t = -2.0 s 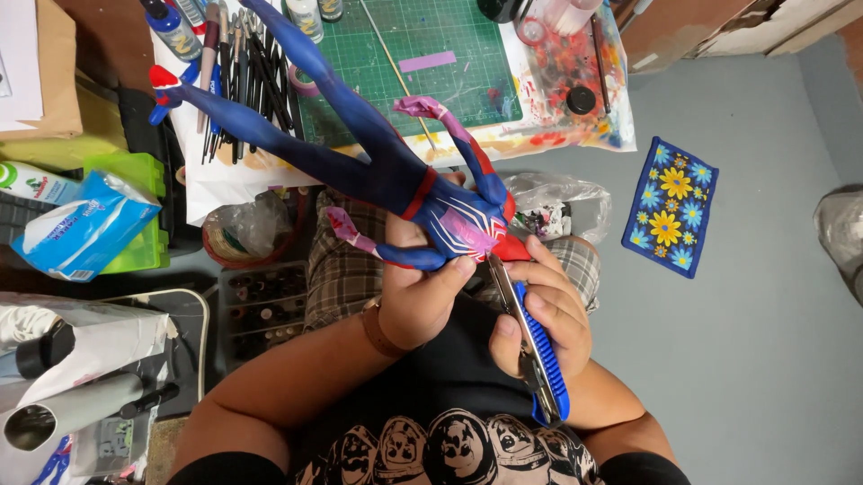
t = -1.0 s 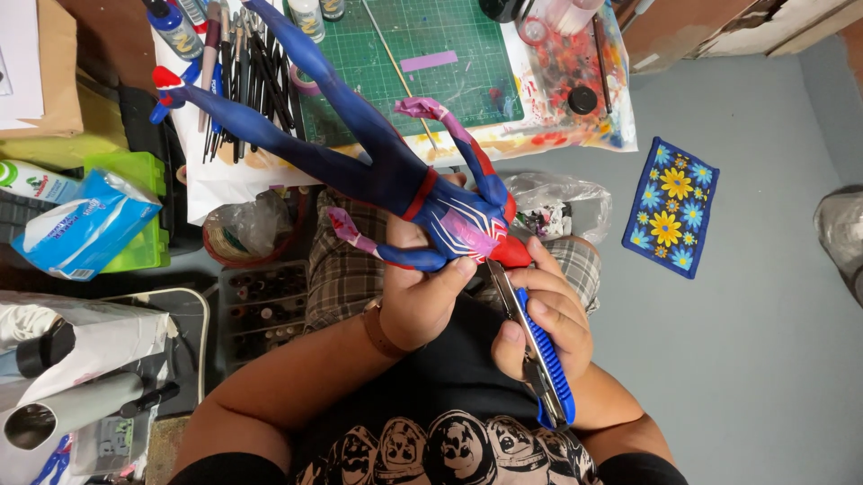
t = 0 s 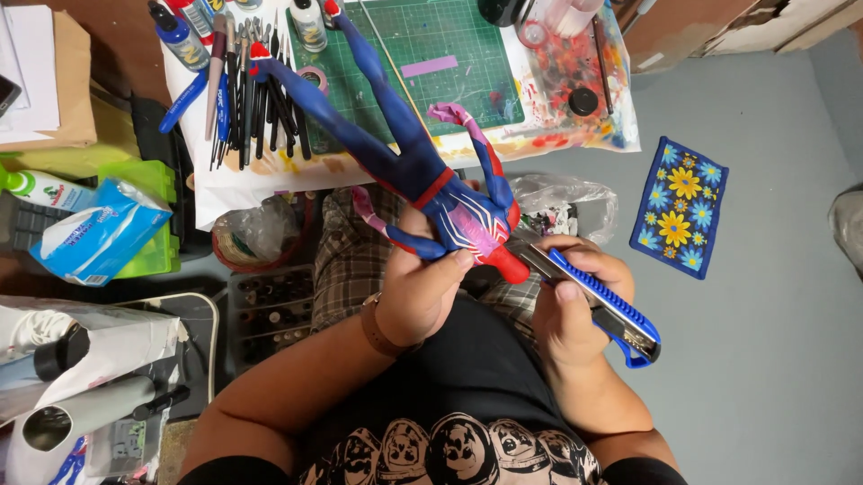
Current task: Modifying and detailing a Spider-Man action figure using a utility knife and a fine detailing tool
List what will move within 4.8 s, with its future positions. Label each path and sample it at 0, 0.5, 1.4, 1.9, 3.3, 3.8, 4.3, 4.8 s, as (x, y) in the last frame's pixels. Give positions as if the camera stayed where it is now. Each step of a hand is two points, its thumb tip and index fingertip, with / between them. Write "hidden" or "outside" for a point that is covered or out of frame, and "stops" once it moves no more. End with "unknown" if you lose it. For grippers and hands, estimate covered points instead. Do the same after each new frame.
blue and red Spider-Man action figure: (422, 178) (425, 177) (432, 180) (426, 200) stops
blue utility knife: (596, 303) (598, 293) (593, 280) (558, 290) (532, 289) (529, 292) (529, 292) (546, 296)
left hand: (468, 249)/(450, 186) (471, 253)/(449, 183) (476, 258)/(454, 185) (491, 265)/(460, 190) stops
right hand: (563, 285)/(577, 260) (565, 280)/(575, 254) (577, 279)/(572, 250) (525, 259)/(565, 250) (494, 253)/(534, 255) (497, 253)/(530, 258) (499, 255)/(529, 261) (519, 263)/(551, 261)

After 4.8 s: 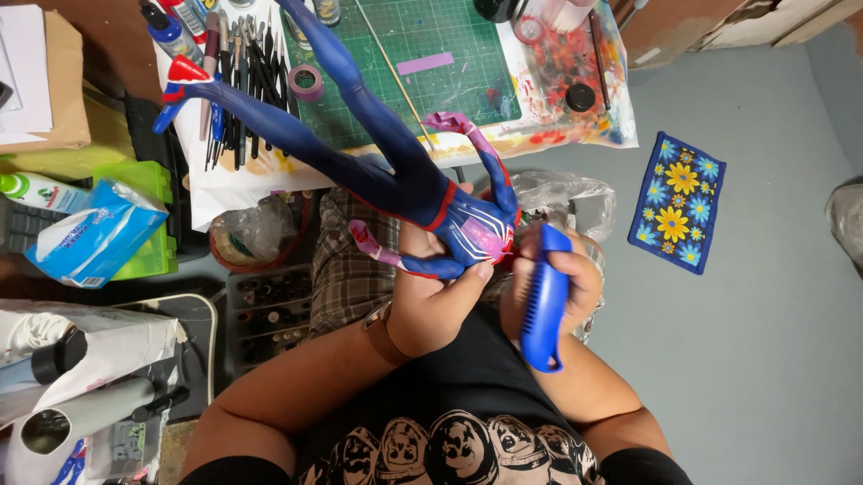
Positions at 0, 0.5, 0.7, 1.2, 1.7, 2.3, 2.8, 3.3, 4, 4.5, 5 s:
blue and red Spider-Man action figure: (425, 197) (410, 189) (410, 192) (411, 193) (412, 193) (414, 194) (414, 193) (429, 210) (433, 202) stops
blue utility knife: (545, 294) (573, 347) (564, 345) (561, 341) (554, 343) (554, 347) (584, 332) (538, 297) (535, 302) stops
left hand: (488, 263)/(458, 191) (474, 256)/(442, 188) (477, 261)/(440, 189) (480, 265)/(437, 190) (476, 265)/(436, 190) (476, 267)/(436, 189) (475, 266)/(438, 189) (494, 273)/(470, 203) (489, 275)/(462, 197) stops
right hand: (518, 261)/(550, 259) (546, 326)/(568, 303) (537, 321)/(556, 302) (527, 315)/(546, 297) (522, 318)/(538, 303) (524, 322)/(539, 309) (554, 327)/(585, 302) (502, 263)/(537, 269) (504, 265)/(533, 274) stops

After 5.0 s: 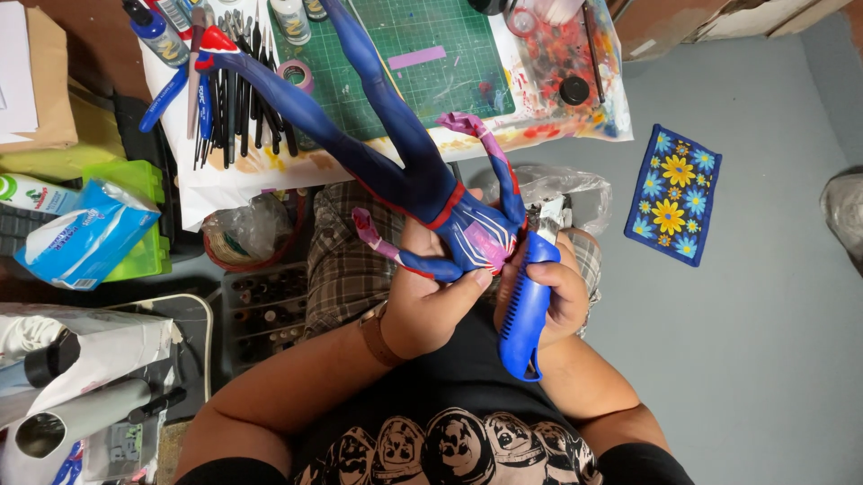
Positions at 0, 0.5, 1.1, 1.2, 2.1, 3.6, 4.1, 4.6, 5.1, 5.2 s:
blue and red Spider-Man action figure: (431, 194) (434, 191) (442, 175) (441, 175) (440, 177) (439, 179) (440, 179) (440, 178) (438, 181) (431, 184)
blue utility knife: (529, 298) (543, 304) (580, 347) (574, 347) (563, 352) (558, 354) (557, 355) (560, 354) (572, 360) (573, 362)
left hand: (485, 270)/(455, 188) (484, 268)/(458, 188) (472, 267)/(473, 195) (472, 266)/(470, 190) (470, 274)/(468, 193) (470, 273)/(468, 196) (473, 276)/(470, 194) (472, 274)/(472, 194) (471, 278)/(467, 193) (472, 278)/(461, 194)
right hand: (501, 260)/(527, 272) (516, 269)/(540, 273) (545, 335)/(561, 315) (535, 337)/(557, 319) (526, 337)/(545, 324) (520, 340)/(539, 326) (521, 341)/(540, 327) (524, 338)/(540, 326) (532, 343)/(552, 327) (538, 346)/(557, 328)

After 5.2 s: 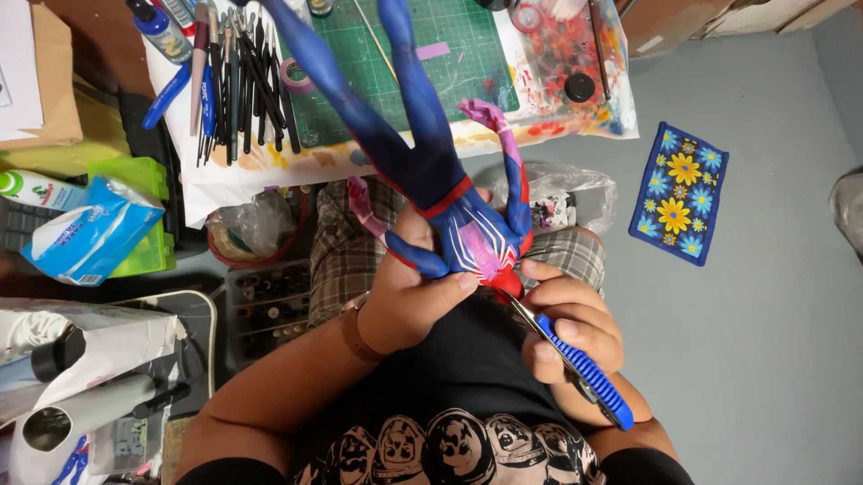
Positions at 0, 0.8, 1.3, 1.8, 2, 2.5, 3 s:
blue utility knife: (576, 362) (558, 357) (566, 352) (565, 353) (564, 353) (567, 357) (558, 357)
left hand: (474, 277)/(464, 192) (471, 275)/(449, 190) (471, 272)/(455, 187) (472, 272)/(457, 187) (474, 273)/(457, 186) (474, 273)/(458, 185) (470, 274)/(480, 198)
right hand: (540, 346)/(559, 328) (529, 335)/(544, 317) (526, 329)/(538, 318) (527, 330)/(538, 317) (525, 329)/(537, 318) (527, 335)/(539, 324) (526, 348)/(524, 327)

